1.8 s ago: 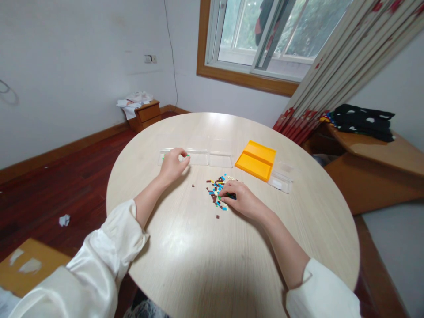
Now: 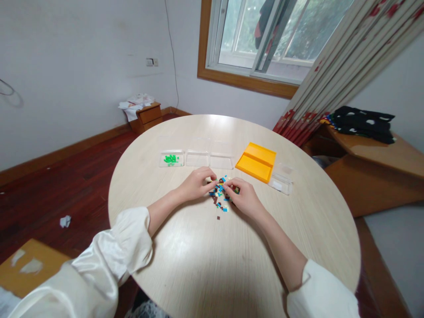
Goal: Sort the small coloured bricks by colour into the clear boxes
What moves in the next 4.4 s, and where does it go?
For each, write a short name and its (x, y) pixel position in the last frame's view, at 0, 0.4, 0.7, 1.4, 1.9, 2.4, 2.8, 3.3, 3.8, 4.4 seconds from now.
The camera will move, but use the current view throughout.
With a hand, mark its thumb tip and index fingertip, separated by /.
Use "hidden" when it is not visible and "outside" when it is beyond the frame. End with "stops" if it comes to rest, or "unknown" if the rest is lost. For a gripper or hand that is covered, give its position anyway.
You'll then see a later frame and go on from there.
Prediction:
left hand: (217, 182)/(215, 185) (215, 178)/(212, 183) (218, 179)/(213, 182) (218, 183)/(216, 179) (216, 179)/(214, 177) (213, 179)/(214, 177) (215, 179)/(212, 179) (194, 161)/(195, 161) (175, 155)/(177, 155) (208, 174)/(210, 173)
right hand: (223, 187)/(221, 191) (224, 194)/(222, 197) (225, 186)/(222, 189) (224, 191)/(221, 194) (222, 190)/(218, 192) (227, 194)/(225, 199) (224, 194)/(223, 198) (225, 195)/(222, 197) (226, 191)/(223, 192) (228, 186)/(226, 185)

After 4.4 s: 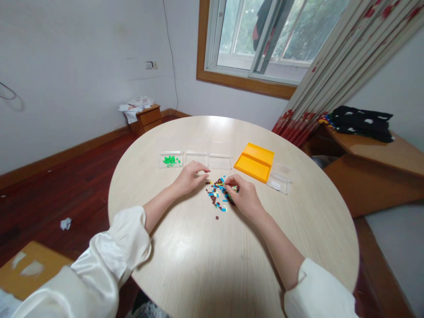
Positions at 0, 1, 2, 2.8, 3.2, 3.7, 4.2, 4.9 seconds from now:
small green brick: hidden hidden hidden (225, 186) (221, 187) (197, 169) (184, 170) hidden
left hand: (207, 174)/(209, 174) (210, 177)/(211, 178) (170, 158)/(170, 158) (208, 177)/(209, 176) (219, 189)/(221, 189) (191, 162)/(192, 166) (184, 167)/(186, 167) (182, 172)/(185, 175)
right hand: (226, 186)/(224, 185) (230, 183)/(228, 184) (233, 194)/(231, 197) (227, 187)/(225, 190) (220, 188)/(220, 193) (231, 193)/(231, 196) (233, 191)/(231, 195) (233, 183)/(231, 184)

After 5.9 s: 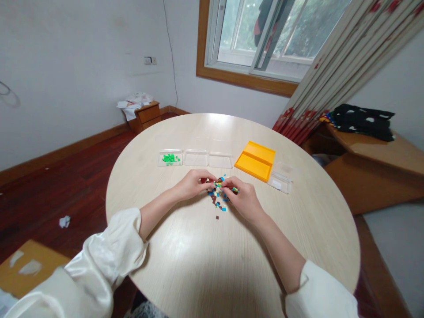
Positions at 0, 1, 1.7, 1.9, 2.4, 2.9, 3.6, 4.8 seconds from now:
small green brick: (219, 185) (179, 151) hidden hidden hidden hidden hidden hidden
small green brick: hidden hidden hidden hidden hidden (241, 198) (241, 199) (226, 188)
left hand: (215, 185)/(218, 184) (178, 154)/(181, 153) (166, 154)/(168, 152) (170, 154)/(172, 152) (199, 168)/(200, 170) (219, 209)/(219, 210) (218, 208)/(216, 210) (219, 191)/(223, 191)
right hand: (224, 188)/(221, 188) (243, 182)/(235, 182) (235, 182)/(233, 185) (236, 183)/(234, 185) (239, 182)/(235, 184) (243, 188)/(239, 191) (246, 201)/(241, 203) (226, 191)/(227, 190)

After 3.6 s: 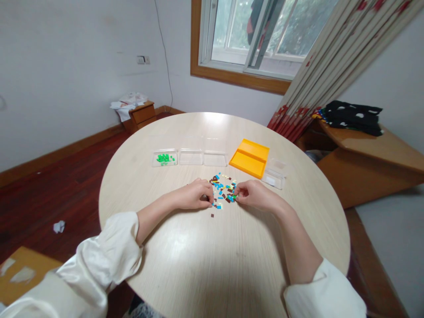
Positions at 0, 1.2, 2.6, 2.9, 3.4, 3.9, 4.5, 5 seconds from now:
small green brick: (235, 196) (220, 186) (216, 185) (171, 148) hidden hidden hidden hidden
left hand: (212, 206)/(211, 208) (214, 189)/(218, 189) (213, 184)/(217, 185) (170, 151)/(173, 151) (158, 155)/(160, 154) (175, 156)/(176, 156) (213, 206)/(212, 207) (212, 205)/(212, 206)
right hand: (240, 198)/(235, 201) (220, 189)/(221, 188) (219, 188)/(222, 185) (239, 188)/(236, 192) (241, 195)/(239, 202) (239, 195)/(236, 200) (237, 194)/(237, 198) (235, 198)/(227, 200)

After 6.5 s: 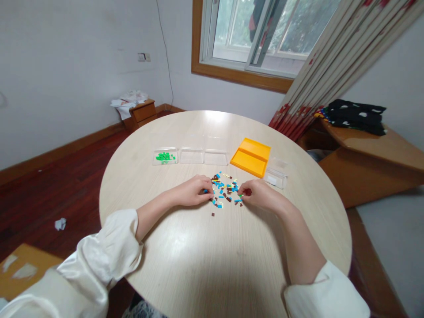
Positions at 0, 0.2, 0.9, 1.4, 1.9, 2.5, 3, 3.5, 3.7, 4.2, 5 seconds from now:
small green brick: (240, 195) (239, 195) (236, 184) (227, 181) (217, 183) (216, 182) hidden hidden hidden hidden hidden
left hand: (213, 196)/(212, 202) (212, 200)/(213, 202) (213, 201)/(213, 204) (218, 188)/(217, 185) (221, 188)/(221, 187) (217, 184)/(218, 185) (208, 181)/(214, 179) (159, 147)/(165, 146) (160, 150)/(166, 147) (162, 151)/(168, 150) (169, 153)/(175, 153)
right hand: (247, 197)/(240, 200) (245, 196)/(240, 200) (241, 185)/(236, 187) (229, 181)/(225, 182) (220, 185)/(214, 186) (218, 186)/(213, 185) (223, 183)/(215, 183) (242, 181)/(235, 182) (240, 185)/(232, 187) (235, 185)/(230, 188) (233, 187)/(230, 190)

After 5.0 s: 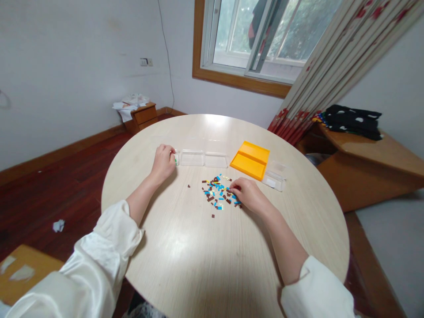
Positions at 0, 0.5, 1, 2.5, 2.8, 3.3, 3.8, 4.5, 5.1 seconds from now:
small green brick: hidden (236, 193) (225, 182) hidden hidden hidden hidden hidden hidden
small brown brick: (204, 181) (204, 181) (204, 181) (204, 181) (204, 181) (204, 181) (204, 179) (188, 159) hidden
left hand: (170, 155)/(176, 155) (174, 157)/(180, 157) (208, 177)/(211, 176) (161, 156)/(161, 156) (161, 155)/(162, 155) (200, 174)/(199, 175) (203, 180)/(205, 180) (187, 158)/(189, 160) (193, 167)/(195, 168)
right hand: (232, 189)/(230, 193) (236, 186)/(233, 189) (226, 183)/(226, 183) (241, 182)/(234, 183) (239, 185)/(231, 183) (230, 185)/(221, 184) (223, 186)/(214, 183) (219, 186)/(214, 186) (219, 188)/(217, 190)

